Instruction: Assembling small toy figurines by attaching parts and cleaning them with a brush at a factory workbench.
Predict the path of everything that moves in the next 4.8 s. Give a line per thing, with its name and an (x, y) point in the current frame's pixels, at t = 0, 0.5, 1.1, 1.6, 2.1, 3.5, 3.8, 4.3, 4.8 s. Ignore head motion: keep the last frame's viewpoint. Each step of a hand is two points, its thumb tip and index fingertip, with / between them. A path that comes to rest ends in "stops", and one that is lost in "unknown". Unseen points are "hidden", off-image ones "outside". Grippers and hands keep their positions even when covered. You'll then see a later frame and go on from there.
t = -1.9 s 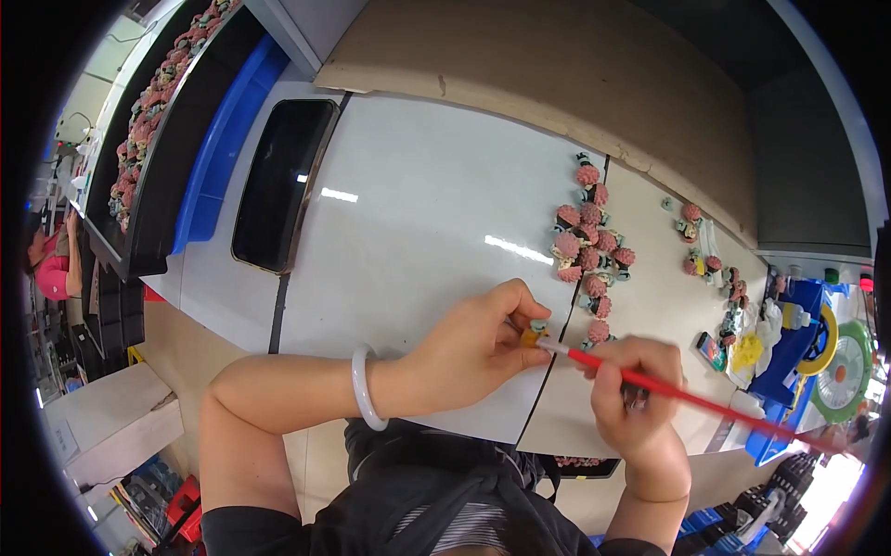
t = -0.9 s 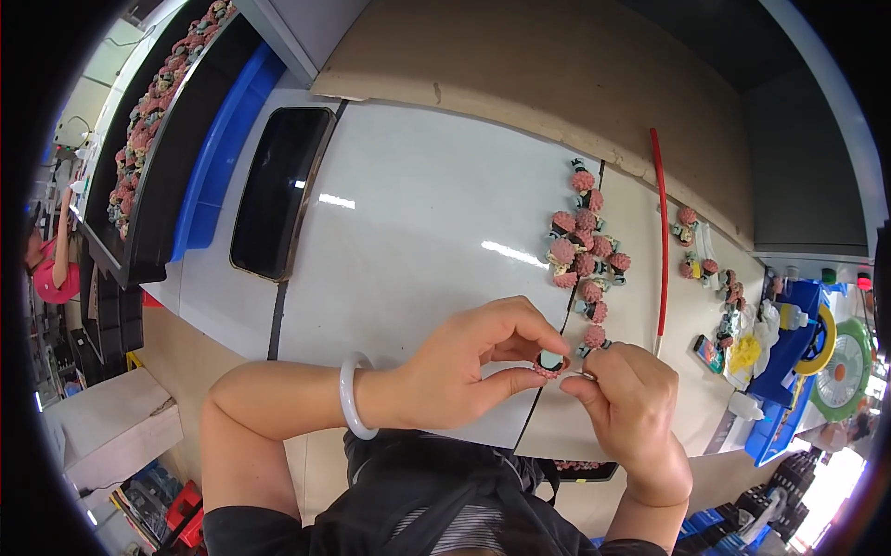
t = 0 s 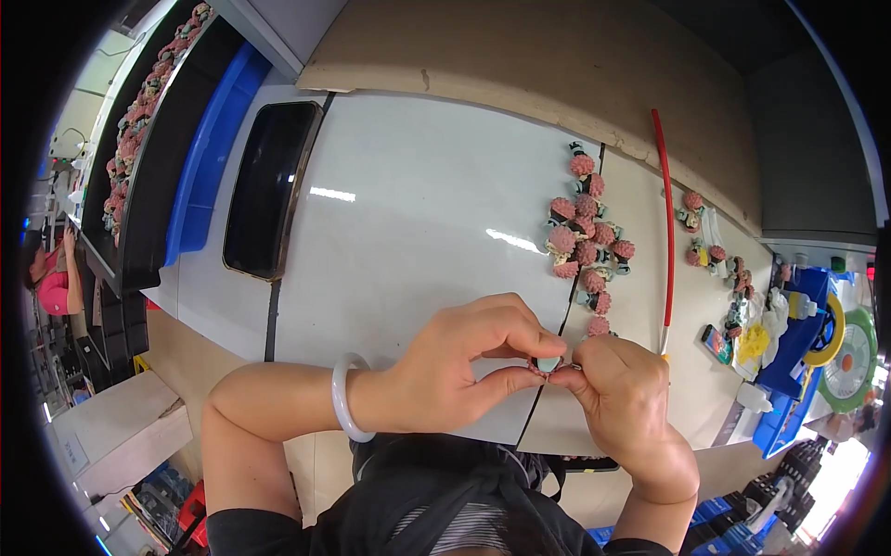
red-handled paintbrush: (670, 234) (670, 234) (670, 234) (670, 234) (670, 234) (721, 446) (730, 424) (653, 242) (653, 242)
black and silver craft knife: (574, 367) (571, 366) (569, 366) (570, 366) (581, 367) (650, 386) (665, 403) (705, 298) (802, 389)
pink-capped toy figurine: (546, 364) (545, 361) (542, 357) (544, 359) (547, 361) (542, 359) (544, 354) (524, 310) (519, 328)
left hand: (527, 384)/(555, 351) (525, 381)/(551, 348) (528, 379)/(552, 342) (529, 382)/(554, 343) (539, 388)/(570, 333) (534, 385)/(544, 342) (532, 371)/(548, 334) (518, 336)/(532, 295) (515, 357)/(531, 315)
right hand: (547, 373)/(587, 375) (545, 376)/(587, 373) (545, 372)/(585, 370) (546, 372)/(581, 368) (548, 377)/(591, 371) (671, 393)/(680, 394) (631, 355)/(649, 358) (691, 301)/(709, 291) (801, 381)/(798, 381)

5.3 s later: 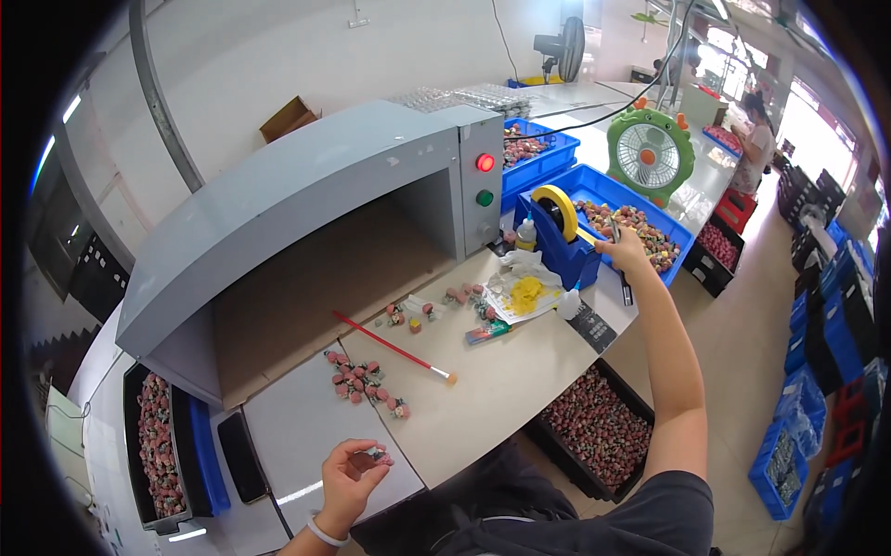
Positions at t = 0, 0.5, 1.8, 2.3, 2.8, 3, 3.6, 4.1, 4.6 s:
red-handled paintbrush: (394, 347) (394, 347) (394, 347) (394, 347) (394, 347) (394, 347) (394, 347) (394, 347) (398, 394)
black and silver craft knife: (621, 261) (612, 272) (475, 477) (625, 320) (615, 246) (474, 331) (386, 392) (429, 351) (397, 412)
pink-capped toy figurine: (376, 453) (376, 448) (454, 485) hidden hidden hidden hidden hidden hidden
pink-capped toy figurine: (341, 391) (341, 391) (341, 391) (341, 391) (343, 391) (337, 397) (340, 421) (348, 420) (359, 431)
small piece of yellow tape: (589, 239) (578, 283) hidden hidden hidden hidden hidden hidden hidden
left hand: (386, 469)/(372, 444) (393, 460)/(381, 435) (446, 491)/(432, 457) (451, 484)/(447, 446) (344, 399)/(343, 387) (341, 402)/(338, 387) (348, 437)/(348, 412) (357, 436)/(351, 412) (376, 444)/(357, 428)
right hand: (596, 245)/(603, 236) (583, 289)/(581, 263) (455, 501)/(454, 480) (604, 309)/(598, 313) (597, 216)/(603, 192) (455, 324)/(447, 303) (382, 399)/(375, 393) (429, 359)/(439, 347) (377, 416)/(383, 407)

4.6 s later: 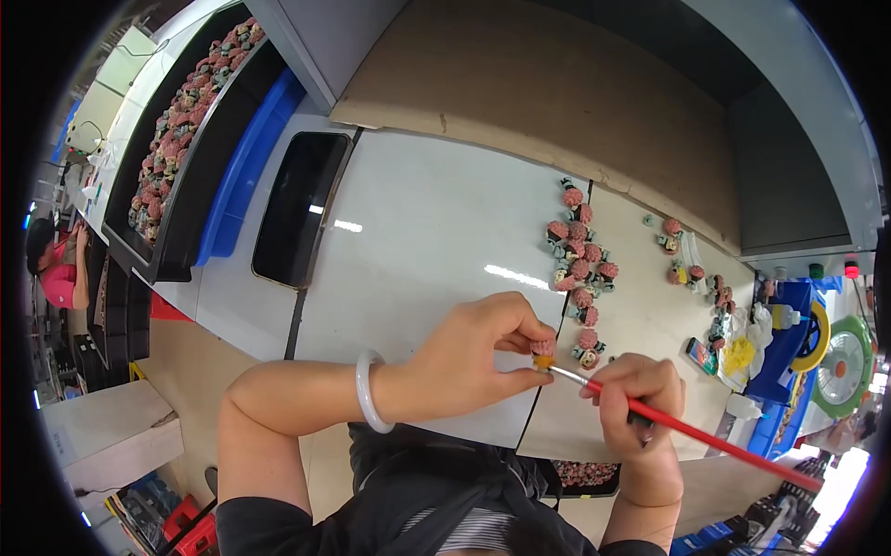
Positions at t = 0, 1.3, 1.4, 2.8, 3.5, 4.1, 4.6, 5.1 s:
red-handled paintbrush: (678, 425) (657, 248) stops
black and silver craft knife: (639, 421) (596, 370) (592, 373) (593, 374) (588, 368) (587, 371) (602, 367) (590, 373)
left hand: (541, 381)/(541, 341) (548, 380)/(578, 346) (545, 391)/(578, 346) (540, 385)/(566, 339) stops
right hand: (602, 382)/(623, 384) (583, 377)/(590, 344) (579, 381)/(585, 344) (577, 378)/(582, 345) (585, 368)/(589, 361) (580, 371)/(590, 364) (597, 365)/(591, 346) (568, 388)/(575, 346)

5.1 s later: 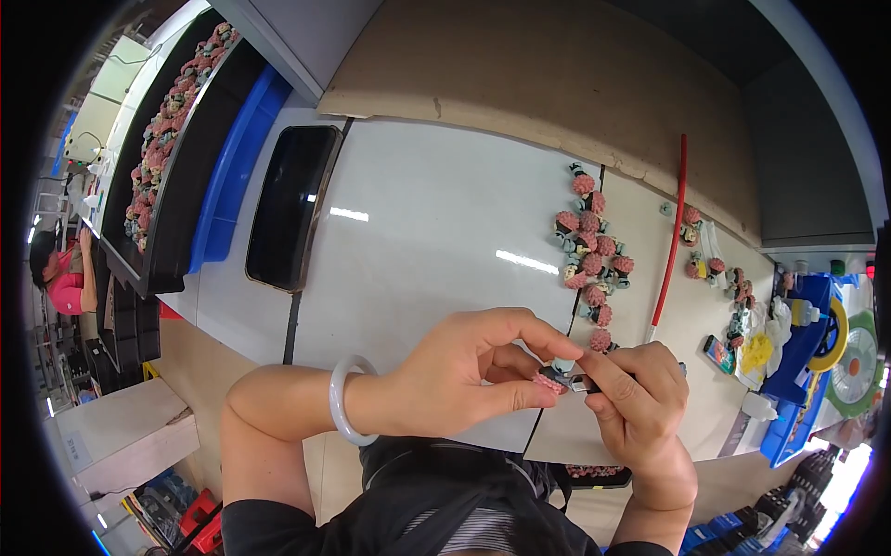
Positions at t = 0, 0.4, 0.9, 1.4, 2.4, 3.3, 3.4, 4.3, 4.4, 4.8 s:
black and silver craft knife: (599, 382) (619, 375) (604, 377) (601, 376) (600, 378) (588, 383) (588, 383) (623, 383) (621, 383) (595, 384)
right hand: (575, 397)/(582, 354) (569, 391)/(580, 348) (581, 387)/(592, 358) (597, 376)/(598, 367) (595, 379)/(599, 368) (581, 384)/(592, 372) (581, 385)/(591, 375) (575, 396)/(585, 359) stops

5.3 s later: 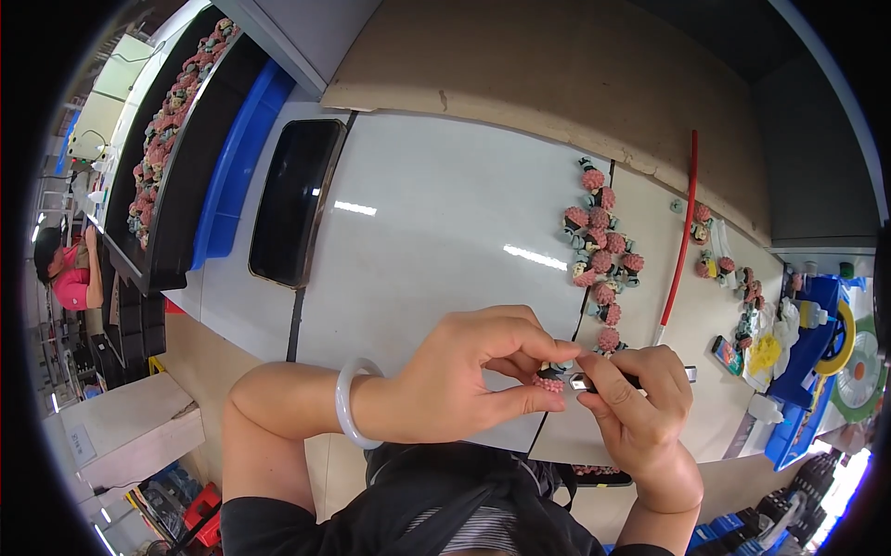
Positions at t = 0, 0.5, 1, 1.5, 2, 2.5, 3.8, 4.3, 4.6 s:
red-handled paintbrush: (685, 242) (685, 242) (685, 242) (685, 242) (685, 242) (685, 242) (729, 401) (748, 370) (788, 321)
black and silver craft knife: (626, 381) (601, 383) (598, 385) (604, 377) (626, 380) (632, 380) (666, 410) (680, 386) (738, 355)
pink-capped toy figurine: (551, 377) (554, 377) (549, 378) (562, 369) (559, 373) (557, 370) (551, 349) (552, 346) (560, 346)
left hand: (550, 406)/(576, 353) (549, 406)/(577, 352) (552, 409)/(576, 355) (547, 392)/(578, 342) (549, 397)/(577, 347) (548, 396)/(579, 345) (556, 363)/(548, 332) (554, 364)/(549, 332) (556, 366)/(558, 329)
right hand: (579, 390)/(591, 357) (580, 396)/(589, 356) (574, 396)/(586, 361) (590, 388)/(601, 352) (585, 393)/(595, 354) (585, 391)/(596, 353) (630, 356)/(641, 351) (631, 343)/(637, 347) (711, 329)/(712, 331)

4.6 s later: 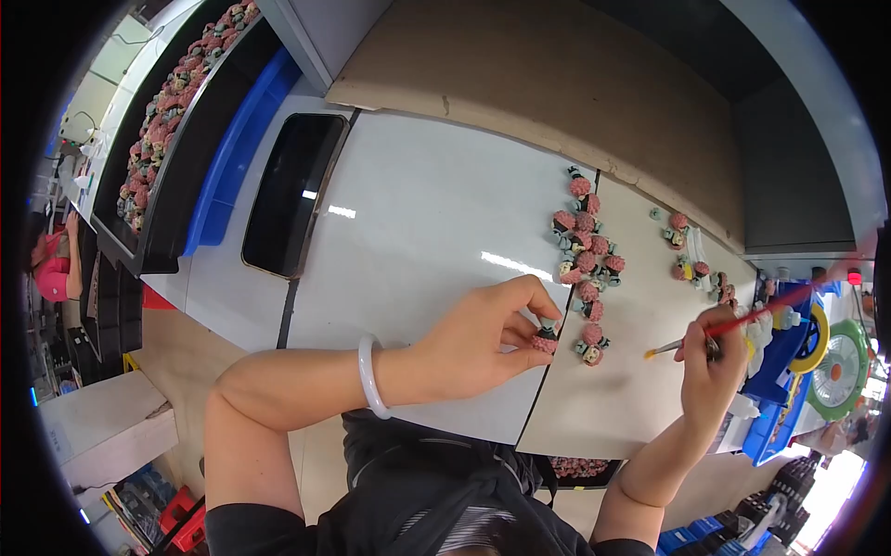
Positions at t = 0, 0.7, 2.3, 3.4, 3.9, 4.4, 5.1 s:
red-handled paintbrush: (759, 314) (660, 247) stops
black and silver craft knife: (713, 347) (609, 380) (604, 386) (600, 385) (602, 383) (598, 374) (572, 376)
pink-capped toy figurine: (546, 338) (544, 361) (539, 368) (539, 370) (540, 366) (548, 364) (553, 367)
left hand: (542, 357)/(543, 322) (539, 379)/(534, 349) (526, 382)/(520, 363) (523, 380)/(523, 370) (530, 385)/(525, 358) (534, 390)/(560, 343) (544, 393)/(573, 346)
right hand: (686, 324)/(687, 326) (552, 376)/(581, 373) (548, 384)/(578, 388) (543, 390)/(576, 386) (543, 387)/(576, 386) (543, 384)/(582, 373) (543, 394)/(581, 379)

